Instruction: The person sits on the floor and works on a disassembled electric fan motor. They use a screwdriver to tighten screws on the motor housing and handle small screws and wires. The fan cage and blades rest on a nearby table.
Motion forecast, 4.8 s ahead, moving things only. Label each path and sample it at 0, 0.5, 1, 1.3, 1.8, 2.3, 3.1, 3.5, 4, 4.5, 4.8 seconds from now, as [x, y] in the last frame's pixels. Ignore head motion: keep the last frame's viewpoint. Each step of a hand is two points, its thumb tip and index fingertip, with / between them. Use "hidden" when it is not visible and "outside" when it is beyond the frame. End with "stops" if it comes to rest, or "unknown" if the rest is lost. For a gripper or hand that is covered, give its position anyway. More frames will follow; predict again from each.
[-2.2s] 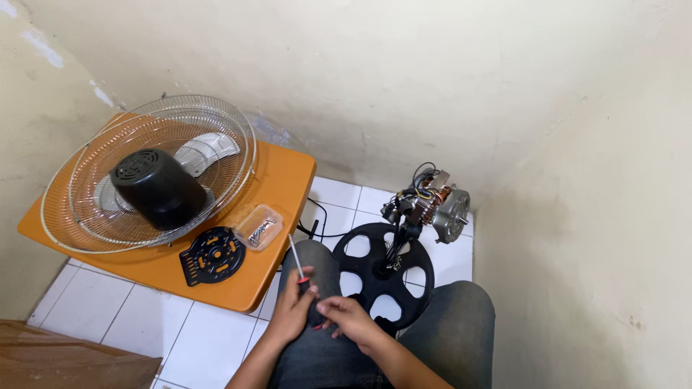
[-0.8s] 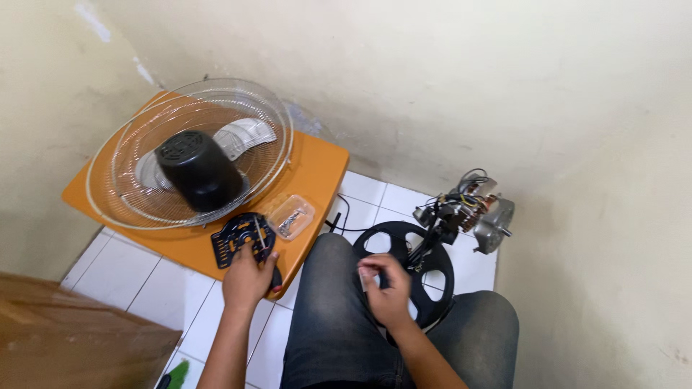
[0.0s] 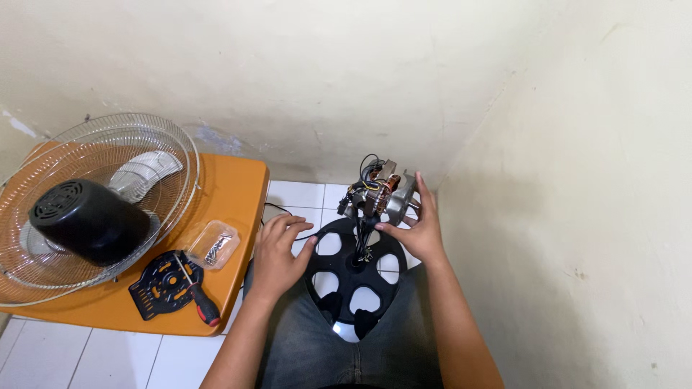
silver motor end cover: [402, 199] [395, 197] [395, 195] [398, 190] [399, 188] [401, 188] [406, 183] [407, 186] [406, 187] [401, 185] [399, 186]
left hand: [314, 239]/[310, 226] [357, 230]/[342, 193] [357, 220]/[348, 186] [362, 217]/[358, 198] [368, 215]/[356, 201] [369, 217]/[356, 181] stops
right hand: [377, 227]/[417, 172] [376, 226]/[421, 175] [387, 222]/[410, 180] [393, 216]/[405, 176] [394, 207]/[402, 178] [400, 207]/[401, 177] [408, 201]/[400, 178] [412, 203]/[406, 177] [405, 206]/[399, 183] [398, 208]/[400, 174] [397, 204]/[399, 173]

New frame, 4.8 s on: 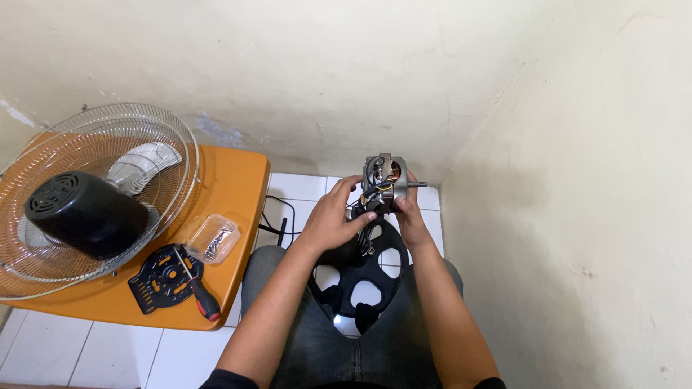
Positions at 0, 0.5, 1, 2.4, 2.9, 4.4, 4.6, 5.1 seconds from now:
left hand: [373, 215]/[361, 176] [378, 201]/[365, 155] [376, 213]/[359, 166] [376, 223]/[368, 204] [359, 224]/[359, 202] [406, 203]/[396, 167] [397, 202]/[392, 169] [394, 210]/[399, 175]
right hand: [398, 200]/[401, 167] [393, 196]/[401, 167] [403, 204]/[405, 173] [388, 231]/[404, 180] [383, 232]/[405, 181] [361, 199]/[394, 178] [357, 206]/[399, 180] [376, 225]/[384, 196]

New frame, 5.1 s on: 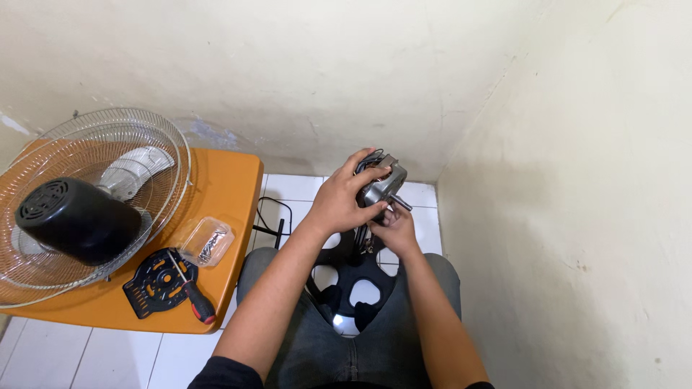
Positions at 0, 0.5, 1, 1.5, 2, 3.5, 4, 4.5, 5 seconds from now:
left hand: [384, 207]/[388, 172] [387, 208]/[392, 174] [391, 204]/[392, 170] [392, 206]/[391, 169] [395, 206]/[389, 163] [216, 273]/[225, 261] [213, 274]/[227, 265] [215, 273]/[225, 266] [213, 274]/[220, 260]
right hand: [369, 223]/[377, 194] [388, 216]/[381, 202] [377, 231]/[374, 223] [340, 257]/[344, 241] [355, 246]/[362, 234] [234, 247]/[229, 233] [234, 240]/[225, 237] [236, 246]/[232, 237] [229, 241]/[230, 236]

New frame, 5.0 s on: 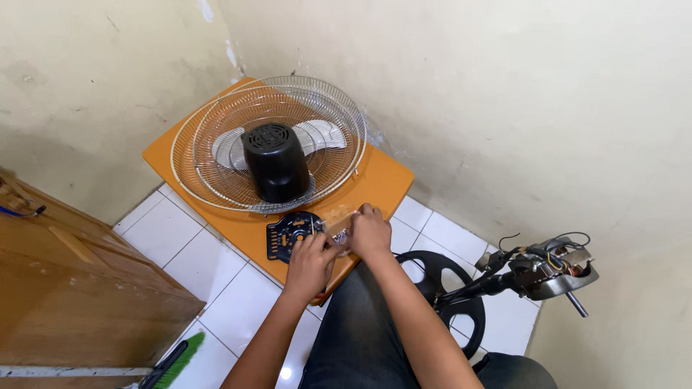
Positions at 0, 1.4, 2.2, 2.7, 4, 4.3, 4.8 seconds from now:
red and black screwdriver: [318, 267] [379, 293] [474, 332] [473, 334] [471, 321] stops
small metal screw: hidden [430, 297] [483, 298] [485, 306] [473, 278] stops
left hand: [331, 257]/[343, 248] [372, 296]/[371, 269] [453, 327]/[464, 315] [453, 334]/[463, 319] [458, 323]/[465, 307] stops
right hand: [352, 233]/[353, 229] [435, 293]/[433, 293] [489, 309]/[485, 299] [491, 307]/[485, 298] [478, 280]/[474, 277] stops

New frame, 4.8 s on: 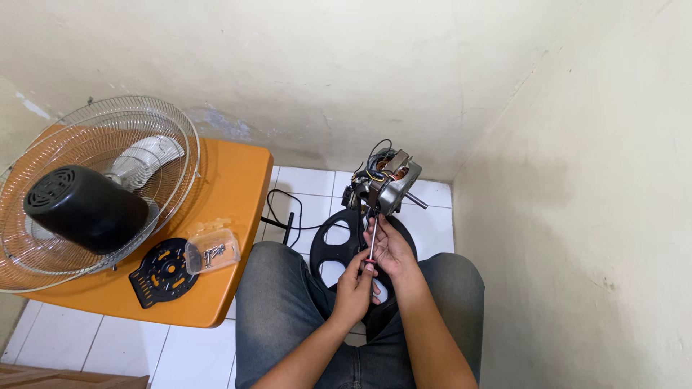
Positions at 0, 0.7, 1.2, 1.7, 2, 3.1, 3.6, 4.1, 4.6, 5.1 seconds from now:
left hand: [372, 267]/[374, 250] [373, 267]/[374, 251] [371, 263]/[370, 256] [377, 282]/[366, 270] [370, 274]/[373, 272] [372, 279]/[366, 265] [374, 280]/[366, 269] [366, 276]/[361, 269] [376, 289]/[366, 273] [377, 295]/[364, 274]
right hand: [382, 217]/[378, 218] [382, 218]/[377, 220] [382, 231]/[365, 231] [373, 236]/[364, 238] [376, 237]/[364, 236] [373, 240]/[365, 239] [372, 251]/[365, 241] [368, 260]/[357, 259] [366, 260]/[361, 261] [361, 269]/[355, 268]

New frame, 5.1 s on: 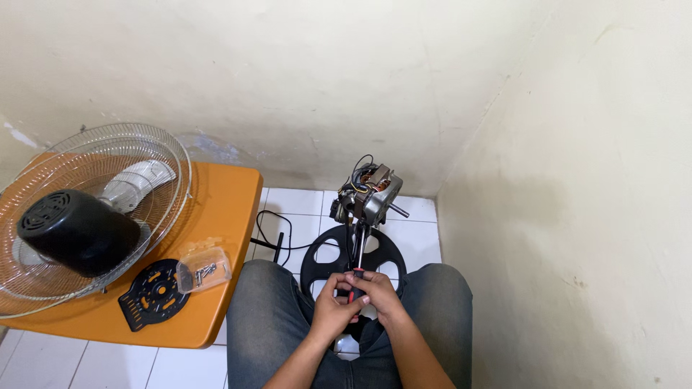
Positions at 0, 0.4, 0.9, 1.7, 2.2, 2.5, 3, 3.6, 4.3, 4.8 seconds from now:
left hand: [366, 301]/[353, 282] [354, 289]/[346, 281] [360, 291]/[353, 281] [368, 302]/[357, 285] [360, 291]/[352, 285] [364, 298]/[356, 288] [361, 296]/[351, 286] [350, 290]/[356, 285] [348, 288]/[351, 289] [357, 292]/[354, 288]
right hand: [350, 277]/[345, 277] [362, 272]/[352, 273] [364, 268]/[358, 260] [362, 265]/[357, 257] [360, 276]/[354, 255] [358, 271]/[355, 259] [355, 273]/[353, 263] [359, 272]/[351, 262] [355, 282]/[347, 266] [359, 278]/[349, 265]

